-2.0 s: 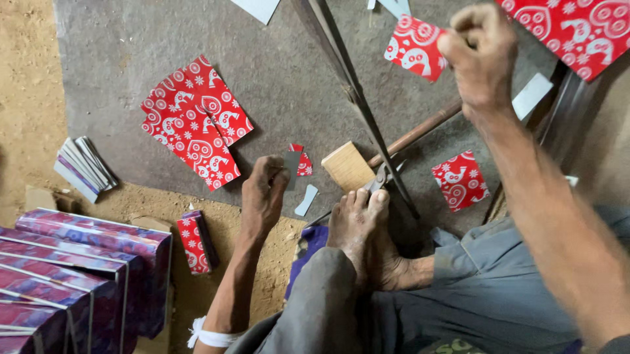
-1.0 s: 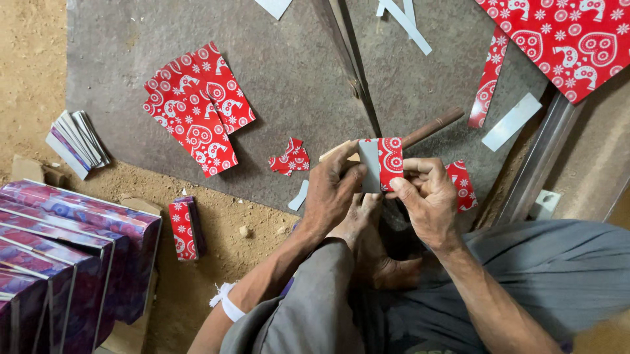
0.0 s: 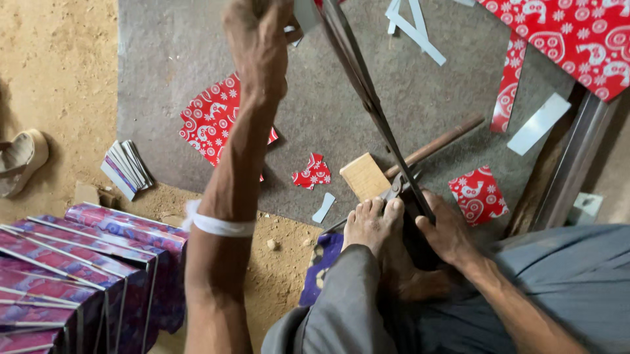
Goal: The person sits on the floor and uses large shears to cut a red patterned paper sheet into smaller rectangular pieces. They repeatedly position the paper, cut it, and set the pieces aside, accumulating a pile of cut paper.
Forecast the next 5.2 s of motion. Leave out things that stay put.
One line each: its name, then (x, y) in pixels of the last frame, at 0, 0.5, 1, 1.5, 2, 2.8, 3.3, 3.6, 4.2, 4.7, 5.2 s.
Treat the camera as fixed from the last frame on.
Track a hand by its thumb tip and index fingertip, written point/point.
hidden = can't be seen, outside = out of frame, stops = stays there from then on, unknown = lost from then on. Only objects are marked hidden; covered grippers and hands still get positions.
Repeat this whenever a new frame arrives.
grey rectangular template card: (305, 14) (334, 65) (334, 64) (305, 76) (311, 177) (398, 166) (380, 145) (298, 4) (331, 52) (336, 63) (330, 57)
small red patterned paper piece: (325, 4) (357, 56) (358, 58) (350, 60) (342, 62) (423, 149) (390, 141) outside hidden hidden hidden
left hand: outside (316, 53)/(309, 29) (315, 56)/(307, 30) (296, 85)/(296, 63) (315, 181)/(300, 165) (384, 163)/(388, 153) (365, 138)/(369, 124) outside (318, 47)/(313, 20) (319, 51)/(316, 26) (316, 58)/(317, 33)
right hand: (417, 216)/(418, 192) (416, 225)/(418, 197) (406, 210)/(407, 205) (405, 200)/(406, 191) (381, 105)/(390, 87) (437, 157)/(437, 142) (421, 192)/(420, 172) (413, 204)/(418, 194) (422, 224)/(422, 193) (413, 208)/(411, 198) (408, 196)/(407, 197)

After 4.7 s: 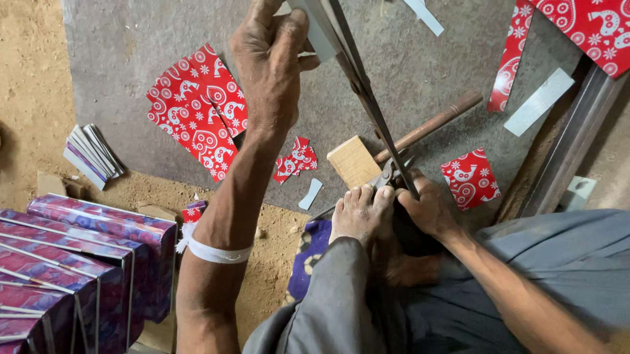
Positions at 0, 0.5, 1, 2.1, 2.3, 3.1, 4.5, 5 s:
large metal shears: (360, 84) (359, 75) (347, 93) (340, 82) (340, 82) (340, 82) (357, 78) (356, 80)
grey rectangular template card: (319, 31) (312, 24) (299, 154) (266, 185) (308, 170) (361, 126) (306, 7) (315, 21)
long red patterned paper sheet: (192, 128) (192, 128) (192, 128) (366, 119) (437, 110) (439, 110) outside outside
left hand: (298, 16)/outside (295, 26)/outside (305, 160)/(287, 142) (257, 182)/(264, 171) (300, 171)/(307, 161) (345, 123)/(351, 108) (295, 9)/outside (295, 11)/outside
right hand: (403, 190)/(401, 179) (398, 177)/(396, 177) (386, 186)/(394, 163) (362, 155)/(360, 157) (399, 142)/(395, 144) (406, 179)/(402, 166) (403, 196)/(400, 175) (396, 186)/(396, 185)

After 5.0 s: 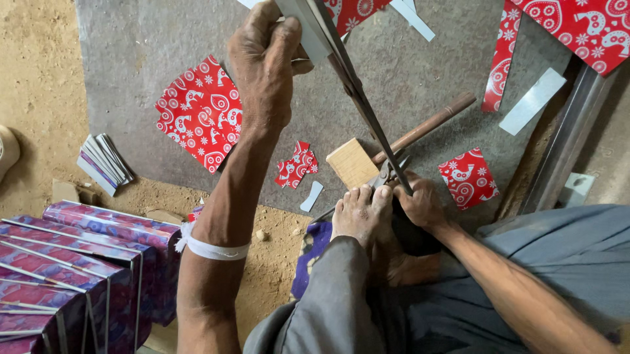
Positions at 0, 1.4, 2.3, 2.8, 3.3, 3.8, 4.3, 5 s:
grey rectangular template card: (309, 31) (314, 160) (368, 131) outside (302, 13) (304, 21) (305, 16) (300, 167)
long red patterned paper sheet: (356, 10) (392, 6) (427, 109) outside outside outside outside (337, 27)
left hand: (290, 23)/(297, 8) (307, 158)/(312, 157) (355, 128)/(359, 116) outside (292, 16)/outside (292, 20)/outside (294, 18)/outside (306, 172)/(290, 155)
right hand: (396, 188)/(396, 188) outside (454, 159)/(455, 143) (409, 193)/(410, 172) (412, 207)/(412, 177) (403, 194)/(402, 180) (399, 183)/(398, 177) (389, 71)/(393, 23)

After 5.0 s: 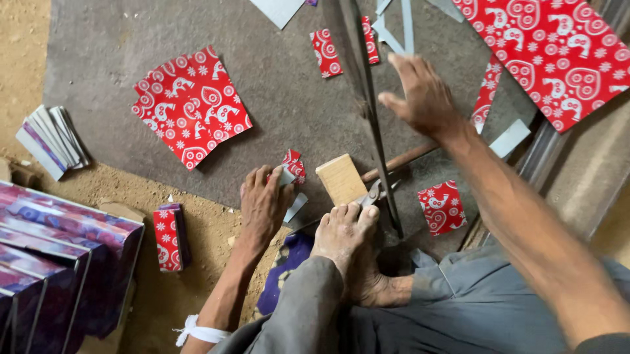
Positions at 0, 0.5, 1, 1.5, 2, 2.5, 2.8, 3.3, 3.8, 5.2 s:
large metal shears: (366, 106) (366, 106) (366, 106) (366, 106) (366, 106) (359, 98) (360, 102) (357, 105) (350, 105) (368, 107)
grey rectangular template card: (285, 176) (274, 179) (371, 175) (369, 177) (369, 180) outside (317, 18) (322, 33) (326, 43) (293, 173)
long red patterned paper sheet: (343, 47) (333, 50) (439, 170) (415, 175) (412, 179) outside outside (378, 16) (378, 37) (385, 51)
left hand: (291, 182)/(277, 163) (268, 171)/(275, 166) (359, 172)/(366, 165) (358, 172)/(365, 161) (359, 170)/(363, 165) outside (303, 11)/outside (311, 29)/(316, 11) (310, 33)/(316, 16) (289, 168)/(295, 163)
right hand: (385, 98)/(395, 56) (374, 43)/(378, 37) (423, 189)/(420, 186) (400, 194)/(396, 189) (390, 201)/(386, 200) (381, 206)/(384, 196) (386, 222)/(391, 196) (382, 225)/(384, 198) (371, 210)/(371, 205) (404, 46)/(395, 41)

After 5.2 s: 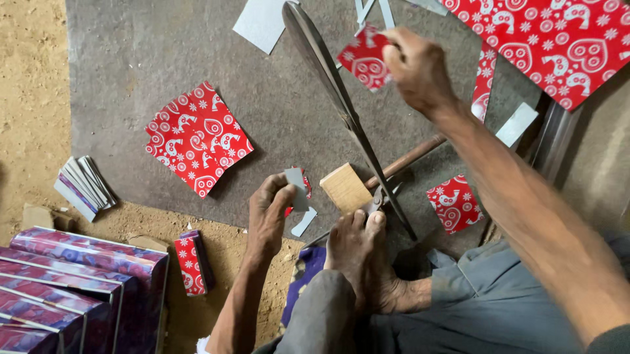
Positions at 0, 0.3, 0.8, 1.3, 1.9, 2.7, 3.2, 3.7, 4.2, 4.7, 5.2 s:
grey rectangular template card: (296, 189) (375, 178) (381, 186) outside (297, 48) (303, 60) (274, 95) (282, 192) (269, 194) (370, 177) (372, 180)
long red patterned paper sheet: (366, 59) (429, 173) (414, 195) outside (335, 32) (343, 46) hidden hidden hidden (422, 136) (393, 175)
left hand: (291, 185)/(297, 178) (362, 179)/(361, 174) (374, 183)/(375, 168) outside (286, 50)/(283, 24) (287, 54)/(290, 36) (263, 101)/(270, 88) (288, 198)/(272, 182) (261, 186)/(269, 179) (358, 179)/(361, 170) (364, 179)/(361, 161)
right hand: (386, 51)/(377, 47) (449, 155)/(440, 137) (416, 174)/(410, 145) (390, 212)/(393, 200) (402, 233)/(400, 203) (388, 211)/(389, 208) (386, 213)/(389, 199) (333, 113)/(348, 73) (337, 81)/(339, 62) (447, 140)/(445, 123) (409, 187)/(405, 167)

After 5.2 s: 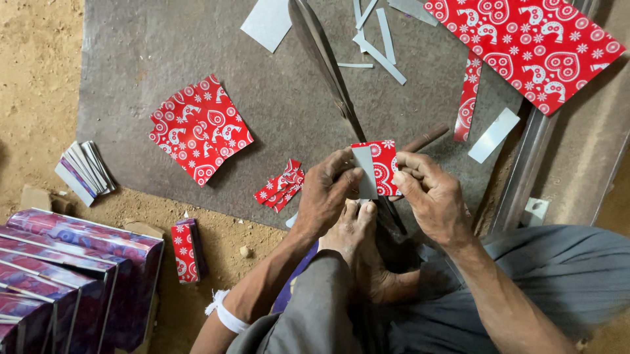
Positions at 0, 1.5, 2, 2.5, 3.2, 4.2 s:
grey rectangular template card: (365, 172) (311, 69) (306, 56) (288, 184) (287, 181) (367, 177)
long red patterned paper sheet: (385, 168) (337, 59) hidden hidden hidden (379, 175)
left hand: (357, 170)/(356, 154) (297, 56)/(295, 35) (296, 55)/(297, 38) (295, 187)/(282, 174) (289, 178)/(295, 175) (361, 171)/(363, 170)
right hand: (399, 179)/(396, 161) (382, 216)/(380, 205) (378, 206)/(378, 202) (373, 137)/(383, 107) (344, 85)/(356, 79) (380, 172)/(379, 149)

